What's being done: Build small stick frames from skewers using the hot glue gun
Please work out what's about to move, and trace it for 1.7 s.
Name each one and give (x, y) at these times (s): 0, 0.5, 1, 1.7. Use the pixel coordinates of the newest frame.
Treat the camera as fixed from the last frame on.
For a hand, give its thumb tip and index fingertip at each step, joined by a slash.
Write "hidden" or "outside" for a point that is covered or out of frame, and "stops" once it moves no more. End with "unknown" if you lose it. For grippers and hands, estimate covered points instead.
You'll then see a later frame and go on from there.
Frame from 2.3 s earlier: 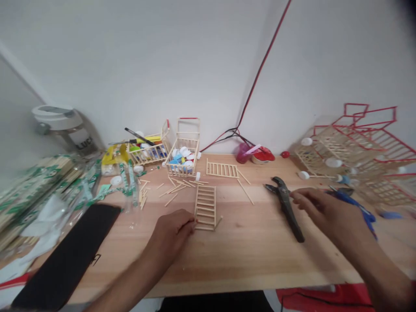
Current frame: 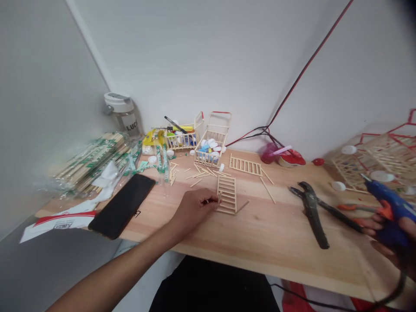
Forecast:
blue hot glue gun: hidden (410, 199) (314, 183) (271, 191)

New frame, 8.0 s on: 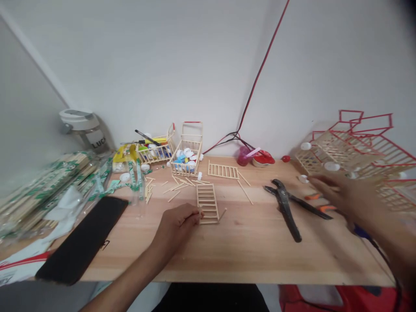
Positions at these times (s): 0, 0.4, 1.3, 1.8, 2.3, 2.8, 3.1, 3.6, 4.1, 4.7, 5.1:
ladder-like skewer panel with long end stick: (223, 172) (220, 171) (229, 188) (226, 190) (228, 191) (225, 191) (225, 186) (235, 197) (252, 175) (225, 189) (217, 198)
left hand: (198, 215)/(200, 224) (198, 215)/(200, 226) (200, 218)/(203, 222) (200, 220)/(202, 225) (200, 219)/(203, 224) (200, 219)/(203, 223) (200, 219)/(203, 222) (200, 219)/(203, 223) (197, 220)/(203, 217) (171, 204)/(180, 203) (188, 200)/(190, 224)
right hand: (309, 184)/(309, 185) (230, 175)/(229, 178) (247, 206)/(246, 203) (240, 211)/(244, 206) (240, 210)/(245, 206) (239, 210)/(244, 210) (244, 203)/(245, 201) (246, 198)/(254, 205) (263, 193)/(263, 186) (246, 202)/(242, 200) (244, 203)/(237, 201)

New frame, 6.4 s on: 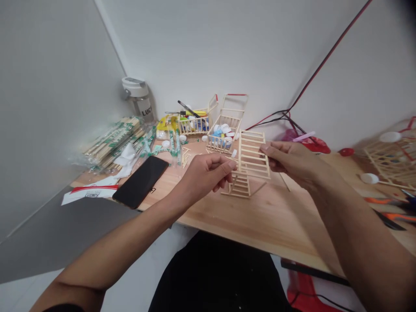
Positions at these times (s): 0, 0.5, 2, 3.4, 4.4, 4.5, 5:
left hand: (238, 164)/(235, 174) (233, 159)/(233, 170) (235, 181)/(232, 173) (223, 164)/(231, 174) (238, 184)/(240, 178) (238, 184)/(240, 180) (238, 183)/(241, 183)

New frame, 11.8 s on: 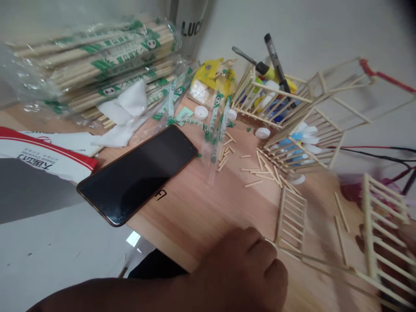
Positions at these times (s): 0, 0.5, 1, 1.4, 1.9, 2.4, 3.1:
left hand: (277, 275)/(268, 284) (291, 276)/(303, 277) unknown

